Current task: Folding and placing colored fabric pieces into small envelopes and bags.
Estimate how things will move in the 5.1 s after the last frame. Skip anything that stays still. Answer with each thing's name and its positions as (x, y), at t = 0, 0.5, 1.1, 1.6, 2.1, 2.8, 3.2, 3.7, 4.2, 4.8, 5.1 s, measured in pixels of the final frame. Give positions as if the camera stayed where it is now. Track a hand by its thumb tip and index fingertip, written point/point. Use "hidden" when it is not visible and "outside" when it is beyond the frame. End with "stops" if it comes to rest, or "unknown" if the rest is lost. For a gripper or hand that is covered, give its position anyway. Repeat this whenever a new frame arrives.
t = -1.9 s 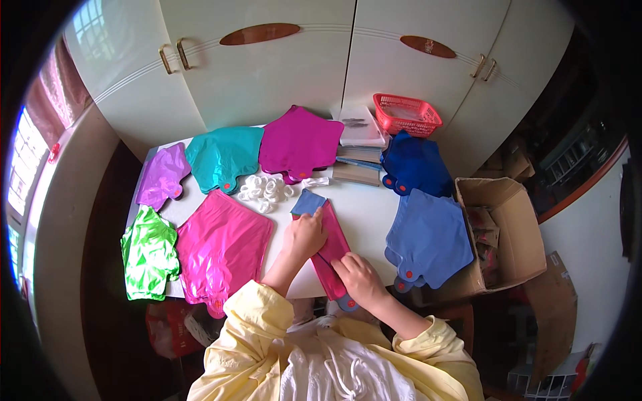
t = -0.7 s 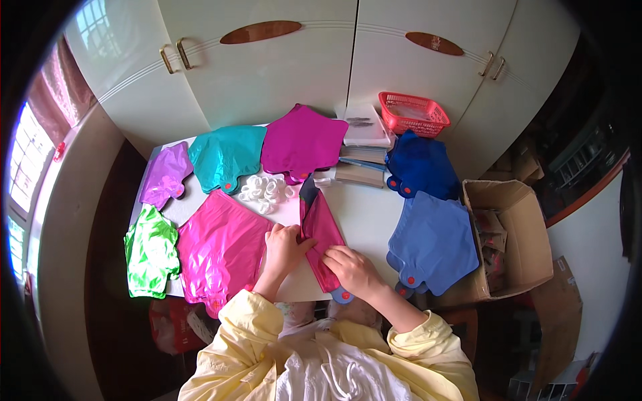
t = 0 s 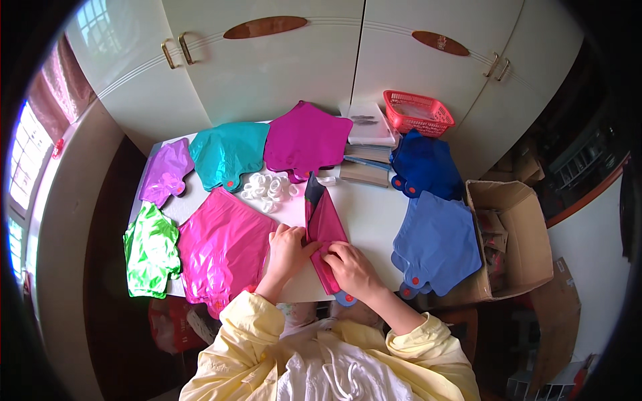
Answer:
folded stack of pink and blue foil balloons: (326, 236) (325, 237) (328, 242) (333, 256) (340, 266) (343, 270) stops
left hand: (318, 244)/(303, 243) (319, 246)/(305, 243) (316, 247)/(311, 241) (312, 254)/(320, 247) (312, 259)/(323, 246) (311, 265)/(324, 247) (311, 269)/(323, 250) (312, 270)/(324, 249) (302, 272)/(304, 253) (298, 271)/(292, 250) (318, 288)/(315, 258)
right hand: (332, 265)/(327, 254) (334, 262)/(335, 248) (337, 261)/(340, 243) (337, 267)/(341, 251) (339, 276)/(340, 250) (337, 283)/(341, 248) (362, 253)/(355, 229) (353, 252)/(337, 247) stops

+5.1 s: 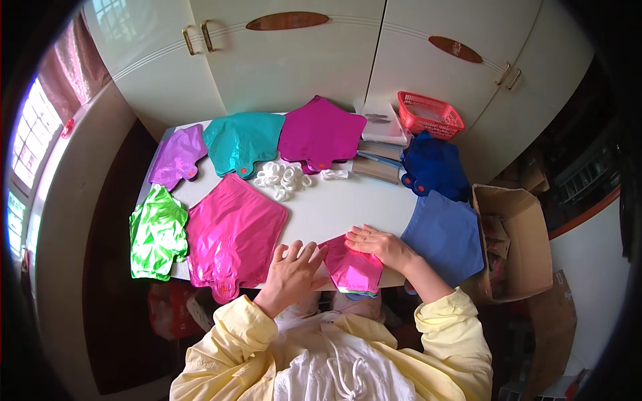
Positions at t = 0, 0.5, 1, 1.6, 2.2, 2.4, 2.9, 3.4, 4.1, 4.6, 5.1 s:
folded stack of pink and blue foil balloons: (352, 265) (353, 265) (351, 291) (333, 268) (327, 264) (326, 264) (323, 267) (329, 267) (326, 265) (326, 264) (338, 255)
left hand: (325, 278)/(325, 248) (330, 281)/(322, 243) (323, 296)/(335, 284) (307, 281)/(307, 284) (310, 276)/(307, 283) (310, 276)/(312, 279) (301, 266)/(305, 261) (308, 279)/(310, 273) (309, 272)/(305, 273) (308, 269)/(307, 266) (317, 240)/(320, 240)
right hand: (364, 247)/(348, 242) (364, 248)/(347, 242) (362, 271)/(346, 264) (357, 264)/(354, 266) (347, 272)/(351, 265) (348, 272)/(350, 269) (362, 267)/(351, 262) (350, 262)/(345, 258) (351, 266)/(356, 262) (348, 266)/(350, 257) (354, 246)/(357, 250)

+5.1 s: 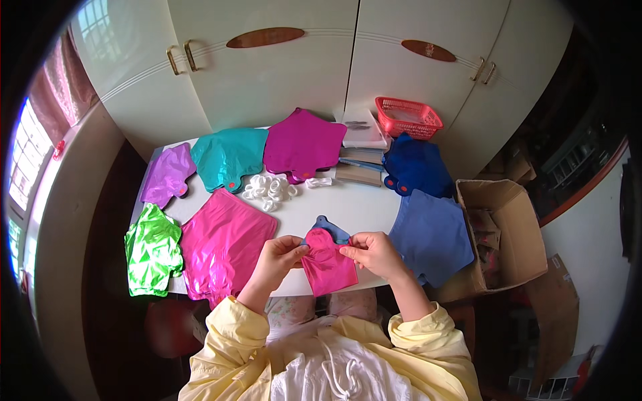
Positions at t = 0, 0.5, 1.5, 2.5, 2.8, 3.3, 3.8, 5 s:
folded stack of pink and blue foil balloons: (327, 259) (329, 252) (327, 251) (329, 253) (330, 257) (332, 253) (331, 253) (329, 243)
left hand: (305, 246)/(309, 246) (313, 249)/(314, 246) (310, 244)/(312, 243) (310, 242)/(308, 236) (308, 245)/(308, 243) (312, 365)/(320, 361) outside (315, 267)/(307, 242)
right hand: (341, 249)/(345, 253) (345, 241)/(348, 247) (348, 234)/(345, 238) (342, 236)/(346, 234) (346, 236)/(344, 234) (347, 236)/(347, 233) (345, 235)/(346, 232) (350, 256)/(341, 247)

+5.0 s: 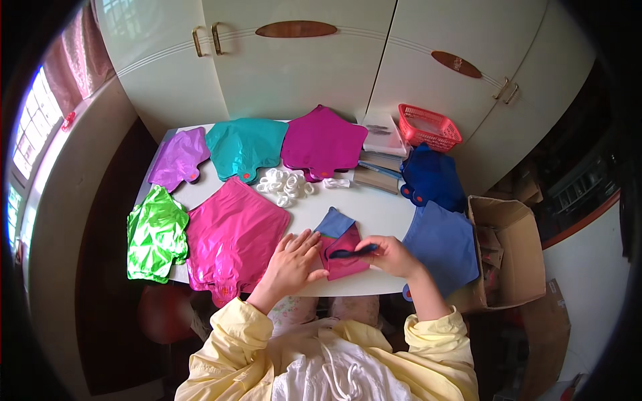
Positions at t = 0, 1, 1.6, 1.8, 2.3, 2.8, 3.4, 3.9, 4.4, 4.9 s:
folded stack of pink and blue foil balloons: (341, 246) (340, 255) (343, 256) (343, 258) (342, 260) (343, 252) (339, 243) (336, 240) stops
left hand: (325, 268)/(319, 242) (337, 278)/(320, 225) (362, 269)/(352, 236) (372, 263)/(358, 233) (366, 241)/(351, 213) (334, 219)/(311, 191) (327, 248)/(315, 242) (323, 237)/(312, 232) (325, 243)/(313, 236) (326, 248)/(319, 237)
right hand: (361, 261)/(353, 251) (338, 272)/(339, 247) (341, 272)/(339, 251) (340, 272)/(339, 250) (339, 273)/(338, 259) (337, 265)/(334, 246) (334, 269)/(332, 254) (337, 271)/(334, 258) (344, 262)/(339, 250) (345, 260)/(345, 247)

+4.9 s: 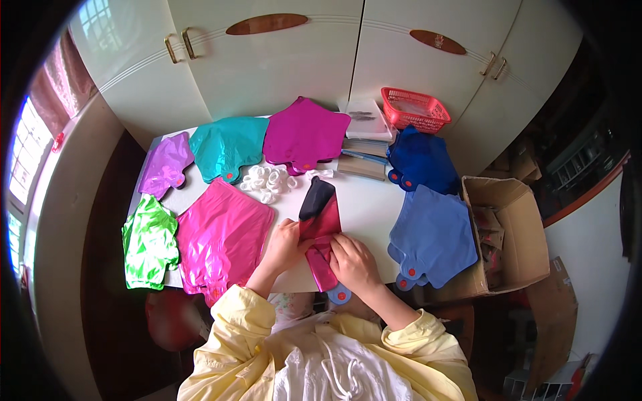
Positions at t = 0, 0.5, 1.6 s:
folded stack of pink and blue foil balloons: (321, 236) (323, 243) (336, 269)
left hand: (314, 241)/(306, 231) (313, 243)/(299, 247) (309, 263)/(318, 245)
right hand: (335, 253)/(333, 239) (336, 255)/(339, 241) (349, 275)/(338, 258)

